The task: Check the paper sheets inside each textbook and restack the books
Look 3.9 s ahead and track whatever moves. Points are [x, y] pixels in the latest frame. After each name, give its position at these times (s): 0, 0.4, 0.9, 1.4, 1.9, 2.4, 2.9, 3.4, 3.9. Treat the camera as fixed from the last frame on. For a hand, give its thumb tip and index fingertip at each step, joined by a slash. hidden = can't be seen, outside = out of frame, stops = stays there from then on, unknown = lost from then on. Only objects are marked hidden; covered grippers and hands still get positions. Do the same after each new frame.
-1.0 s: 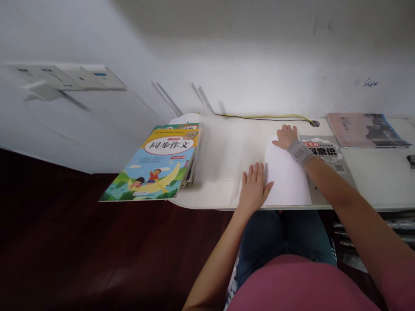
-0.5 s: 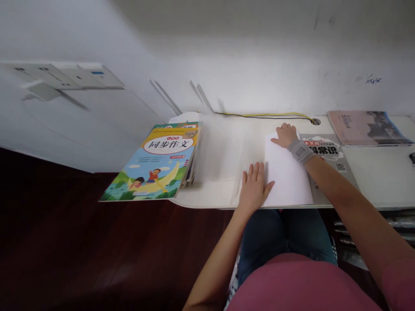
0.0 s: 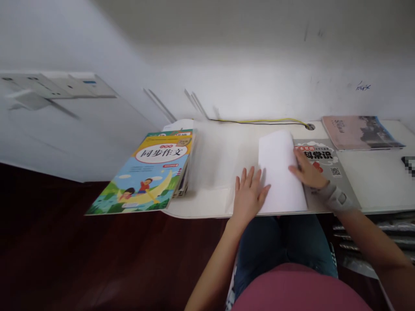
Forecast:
white illustrated encyclopedia textbook: [301, 175] [298, 175] [299, 174] [294, 175] [292, 175] stops
left hand: [266, 187]/[259, 171] [242, 182]/[232, 169] [235, 184]/[235, 177] [227, 188]/[227, 177] [225, 191]/[226, 179] [298, 176]/[296, 163] [293, 176]/[286, 161] [260, 184]/[254, 169] [224, 180]/[223, 183]
right hand: [288, 164]/[290, 147] [284, 182]/[285, 164] [284, 174]/[286, 158] [280, 176]/[283, 158] [279, 179]/[279, 159] [302, 165]/[298, 154] [292, 172]/[285, 161] [280, 192]/[280, 170] [276, 210]/[278, 186]

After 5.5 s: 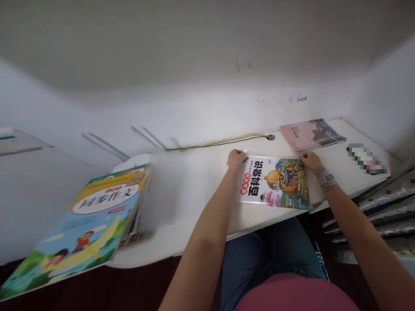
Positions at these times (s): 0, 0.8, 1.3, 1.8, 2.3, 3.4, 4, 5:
white illustrated encyclopedia textbook: [274, 181] [268, 183] [266, 182] [269, 182] [264, 181] [265, 183] [266, 183] [310, 140]
right hand: [301, 156]/[302, 159] [283, 152]/[281, 151] [263, 168]/[262, 161] [275, 161]/[275, 158] [273, 160]/[273, 156] [276, 157]/[274, 156] [268, 164]/[267, 160] [340, 150]/[340, 148]

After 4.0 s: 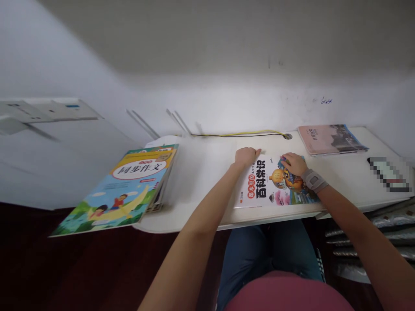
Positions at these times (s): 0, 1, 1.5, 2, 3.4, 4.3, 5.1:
white illustrated encyclopedia textbook: [278, 181] [330, 144] [331, 139] [333, 139] [324, 141] [329, 134] [329, 139]
left hand: [261, 150]/[254, 158] [304, 112]/[302, 120] [272, 171]/[273, 170] [222, 189]/[218, 184] [290, 140]/[292, 140] [305, 121]/[301, 119] [300, 126]/[296, 131]
right hand: [282, 162]/[282, 158] [360, 160]/[360, 157] [361, 136]/[360, 137] [316, 142]/[317, 135] [338, 127]/[341, 124] [345, 117]/[348, 118] [316, 127]/[318, 127]

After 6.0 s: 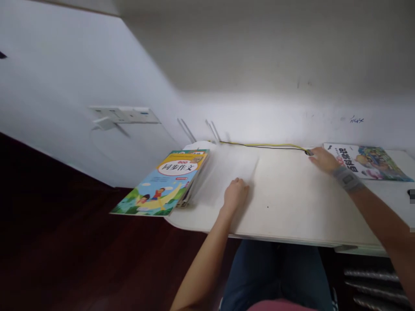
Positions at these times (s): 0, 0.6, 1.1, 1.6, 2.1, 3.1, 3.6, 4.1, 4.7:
yellow and blue composition textbook: [165, 182] [165, 182] [165, 182] [165, 182] [168, 187] [283, 197] [277, 197] [265, 194] [264, 194]
clear plastic book cover: [230, 180] [265, 169] [287, 195] [276, 196] [261, 193] [282, 197] [278, 197] [264, 195] [262, 195]
left hand: [246, 187]/[245, 187] [253, 168]/[257, 172] [241, 184]/[241, 182] [223, 180]/[221, 172] [191, 190]/[184, 185] [263, 187]/[266, 181] [253, 192]/[253, 187] [240, 193]/[239, 186] [243, 194]/[243, 192]
right hand: [310, 158]/[309, 154] [265, 207]/[281, 186] [344, 222]/[332, 212] [329, 234]/[326, 220] [293, 227]/[291, 213] [314, 223]/[308, 208] [311, 221]/[306, 208] [292, 225]/[289, 211] [275, 230]/[275, 214]

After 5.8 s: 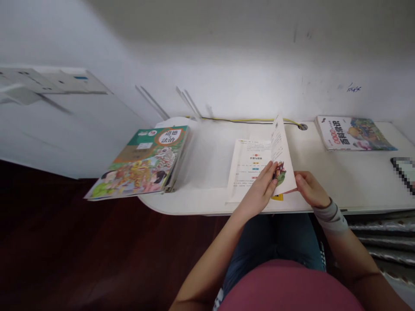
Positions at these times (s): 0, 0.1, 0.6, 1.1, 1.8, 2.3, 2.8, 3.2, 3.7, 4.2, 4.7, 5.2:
yellow and blue composition textbook: [266, 168] [266, 168] [264, 168] [265, 168] [272, 169] [274, 170] stops
left hand: [277, 180]/[278, 163] [276, 181]/[278, 164] [252, 182]/[249, 160] [304, 194]/[302, 178] [310, 188]/[310, 176] [310, 190]/[306, 177] [313, 191]/[311, 179] [307, 161]/[300, 145] [306, 160]/[298, 148] [314, 153]/[309, 139] [301, 182]/[295, 165] [303, 185]/[296, 168]
right hand: [294, 178]/[279, 185] [292, 177]/[280, 186] [291, 180]/[290, 186] [306, 200]/[305, 183] [309, 201]/[313, 179] [309, 202]/[313, 181] [306, 205]/[311, 182] [306, 202]/[310, 182] [306, 202]/[310, 182] [306, 202]/[310, 183] [316, 187]/[320, 170] unknown

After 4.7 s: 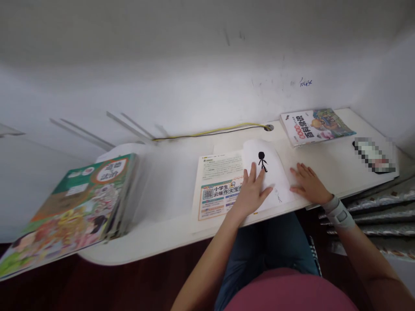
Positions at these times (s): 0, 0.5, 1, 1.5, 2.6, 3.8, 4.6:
yellow and blue composition textbook: [244, 181] [244, 181] [245, 182] [248, 181] [252, 181] [276, 177] [276, 176]
left hand: [271, 188]/[263, 170] [275, 190]/[267, 173] [284, 188]/[271, 171] [287, 189]/[275, 172] [255, 181]/[251, 167] [187, 193]/[186, 196] [262, 195]/[254, 181]

